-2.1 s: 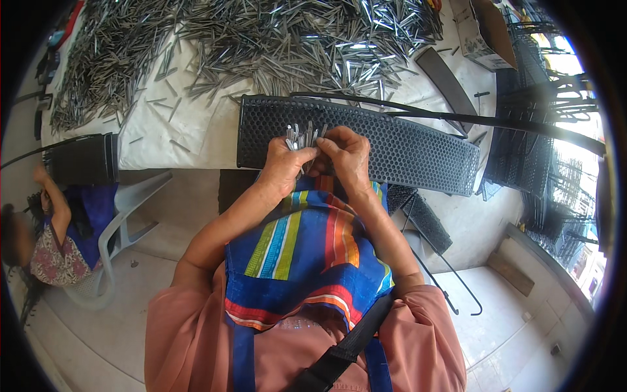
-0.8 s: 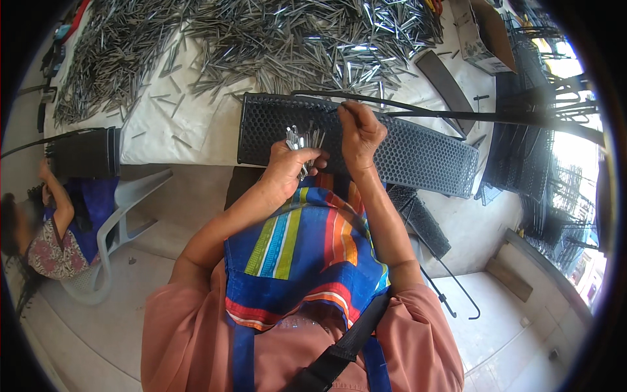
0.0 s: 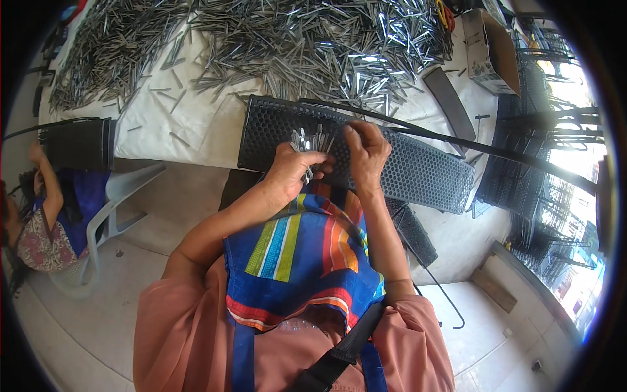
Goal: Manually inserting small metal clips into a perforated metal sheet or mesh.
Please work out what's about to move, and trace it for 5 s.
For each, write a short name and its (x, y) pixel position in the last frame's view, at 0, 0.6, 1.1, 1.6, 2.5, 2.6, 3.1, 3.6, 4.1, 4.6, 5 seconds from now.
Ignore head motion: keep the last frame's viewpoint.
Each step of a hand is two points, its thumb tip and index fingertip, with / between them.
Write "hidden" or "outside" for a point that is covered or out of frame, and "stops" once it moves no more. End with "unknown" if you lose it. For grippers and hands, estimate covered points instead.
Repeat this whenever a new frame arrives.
bundle of small metal clips: (310, 146) (318, 147) (317, 147) (313, 142) (311, 142) (311, 142) (311, 139) (316, 143) (315, 142) (325, 147) (326, 146)
thin metal clip: hidden hidden (343, 153) (364, 119) hidden hidden hidden hidden hidden hidden hidden
left hand: (325, 155)/(328, 151) (335, 159)/(337, 154) (332, 158)/(335, 153) (326, 154)/(328, 151) (326, 151)/(329, 146) (326, 151)/(328, 146) (326, 148)/(328, 144) (331, 153)/(334, 148) (330, 151)/(332, 145) (343, 159)/(348, 156) (344, 157)/(348, 153)
right hand: (345, 131)/(349, 127) (337, 147)/(336, 149) (341, 144)/(339, 148) (367, 126)/(366, 126) (346, 126)/(349, 121) (349, 127)/(352, 121) (348, 123)/(347, 115) (360, 133)/(363, 130) (358, 126)/(361, 119) (352, 144)/(350, 145) (364, 142)/(360, 142)

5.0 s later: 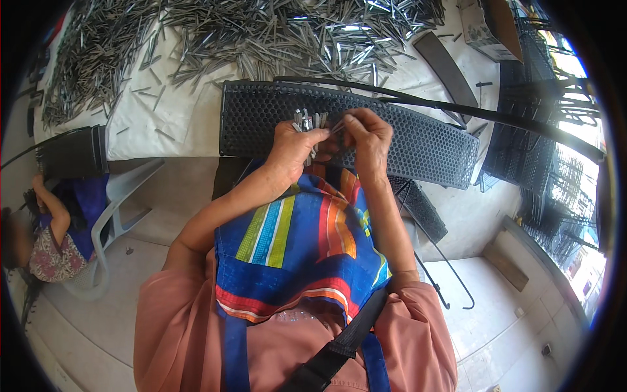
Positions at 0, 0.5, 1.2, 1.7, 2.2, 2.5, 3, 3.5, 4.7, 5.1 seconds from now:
bundle of small metal clips: (310, 124) (316, 184) (314, 137) (317, 131) (320, 126) (322, 125) (329, 128) (328, 126) (333, 126) (334, 126)
left hand: (329, 134)/(335, 130) (319, 197)/(327, 194) (328, 147)/(332, 144) (331, 141)/(335, 139) (337, 136)/(341, 131) (338, 136)/(341, 131) (347, 141)/(352, 135) (342, 138)/(346, 133) (352, 137)/(355, 131) (351, 138)/(355, 132)
right hand: (351, 117)/(347, 117) (370, 101)/(369, 94) (352, 105)/(355, 100) (350, 102)/(355, 95) (356, 119)/(356, 119) (371, 103)/(375, 98) (355, 128)/(354, 127) (381, 110)/(386, 107) (369, 121)/(372, 118) (393, 111)/(395, 110)

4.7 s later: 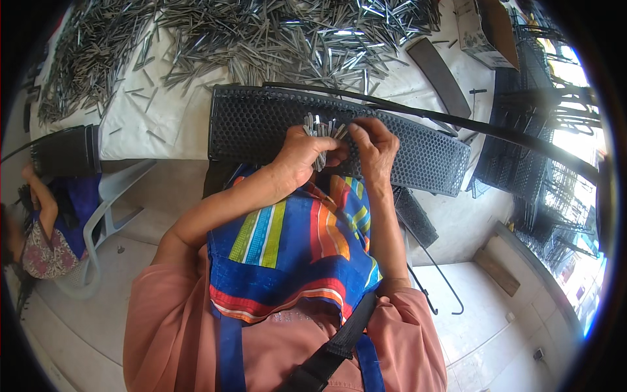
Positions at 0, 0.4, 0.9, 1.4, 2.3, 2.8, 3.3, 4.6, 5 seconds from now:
bundle of small metal clips: (321, 131) (322, 132) (329, 131) (326, 131) (338, 135) (343, 135) (345, 137) (354, 139) (352, 136)
thin metal clip: hidden hidden hidden hidden (378, 134) (394, 123) hidden hidden hidden
left hand: (340, 143)/(344, 137) (339, 144)/(343, 138) (342, 141)/(344, 137) (346, 140)/(348, 136) (353, 149)/(358, 142) (356, 146)/(360, 144) (354, 146)/(357, 140) (367, 146)/(370, 144) (360, 146)/(363, 142)
right hand: (358, 127)/(361, 124) (382, 118)/(384, 116) (368, 120)/(372, 114) (368, 128)/(367, 127) (388, 131)/(388, 130) (387, 121)/(393, 118) (386, 119)/(389, 116) (381, 132)/(377, 132) (402, 122)/(403, 120)

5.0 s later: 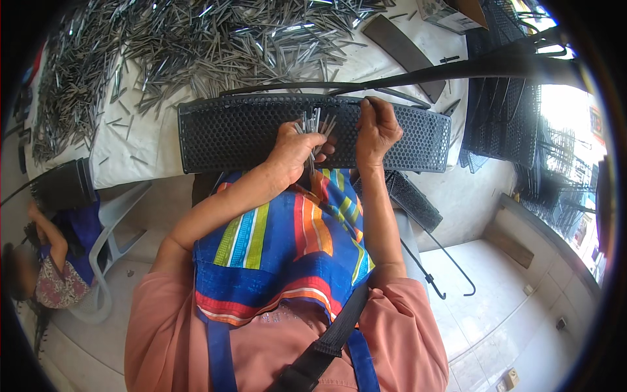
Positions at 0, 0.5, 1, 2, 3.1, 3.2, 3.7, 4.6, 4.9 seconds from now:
bundle of small metal clips: (315, 127) (315, 125) (307, 142) (246, 155) (219, 144) (219, 144) (219, 142) stops
left hand: (324, 135)/(327, 131) (324, 134)/(327, 129) (314, 149)/(318, 147) (263, 158)/(267, 152) (231, 145)/(232, 140) (231, 145)/(232, 139) (232, 142)/(234, 136) (230, 141)/(231, 133) (228, 140)/(230, 132)
right hand: (365, 102)/(365, 101) (347, 109)/(352, 96) (372, 109)/(373, 111) (280, 141)/(281, 138) (238, 106)/(239, 102) (238, 106)/(238, 102) (234, 119)/(234, 113) (242, 110)/(243, 107) (242, 106)/(242, 102)

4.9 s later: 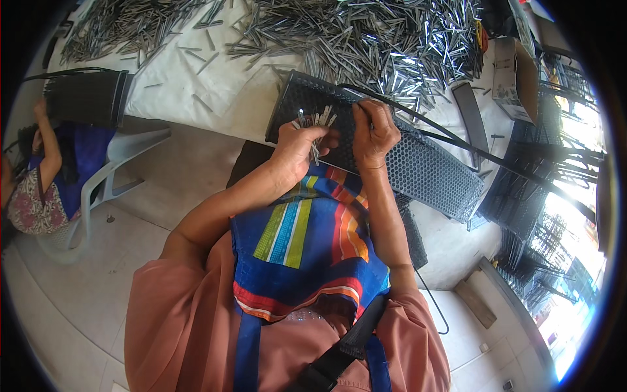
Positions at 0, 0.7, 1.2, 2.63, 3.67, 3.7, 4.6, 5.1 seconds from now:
bundle of small metal clips: (315, 123) (315, 124) (313, 122) (322, 132) (329, 129) (330, 128) (333, 128) (337, 130)
left hand: (327, 129)/(330, 124) (325, 129)/(329, 125) (323, 128)/(328, 123) (338, 136)/(344, 132) (341, 133)/(344, 128) (341, 133)/(344, 128) (345, 134)/(347, 126) (354, 134)/(357, 130)
right hand: (358, 107)/(363, 105) (351, 110)/(355, 105) (351, 110)/(352, 97) (372, 124)/(372, 123) (364, 112)/(367, 108) (366, 113)/(369, 110) (379, 120)/(384, 115) (380, 127)/(381, 127)

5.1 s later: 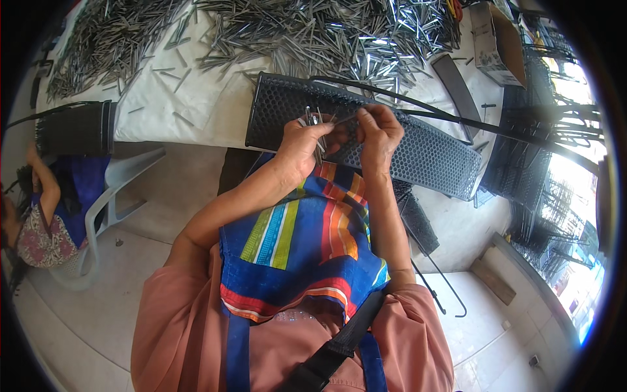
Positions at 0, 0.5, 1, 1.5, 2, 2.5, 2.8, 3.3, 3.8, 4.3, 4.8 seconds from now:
bundle of small metal clips: (315, 123) (318, 122) (320, 125) (323, 126) (324, 154) (322, 172) (317, 146) (327, 132) (332, 131) (335, 126) (338, 127)
thin metal clip: (346, 119) (373, 103) hidden hidden hidden hidden hidden hidden hidden hidden hidden
thin metal clip: hidden hidden hidden hidden (363, 125) (375, 102) (374, 103) hidden hidden hidden hidden
thin metal clip: hidden hidden hidden hidden hidden hidden hidden hidden (354, 132) (377, 111) hidden
left hand: (333, 125)/(336, 120) (332, 123)/(335, 120) (332, 126)/(336, 122) (334, 127)/(337, 122) (340, 162)/(348, 155) (325, 185)/(334, 178) (329, 155)/(335, 149) (337, 143)/(340, 133) (346, 139)/(348, 133) (347, 134)/(349, 128) (350, 136)/(350, 128)
right hand: (359, 113)/(360, 113) (369, 103)/(373, 99) (369, 105)/(374, 100) (358, 107)/(362, 101) (376, 118)/(377, 118) (372, 105)/(377, 104) (371, 103)/(376, 100) (363, 108)/(365, 102) (363, 123)/(363, 123) (375, 111)/(379, 107) (373, 113)/(376, 105)

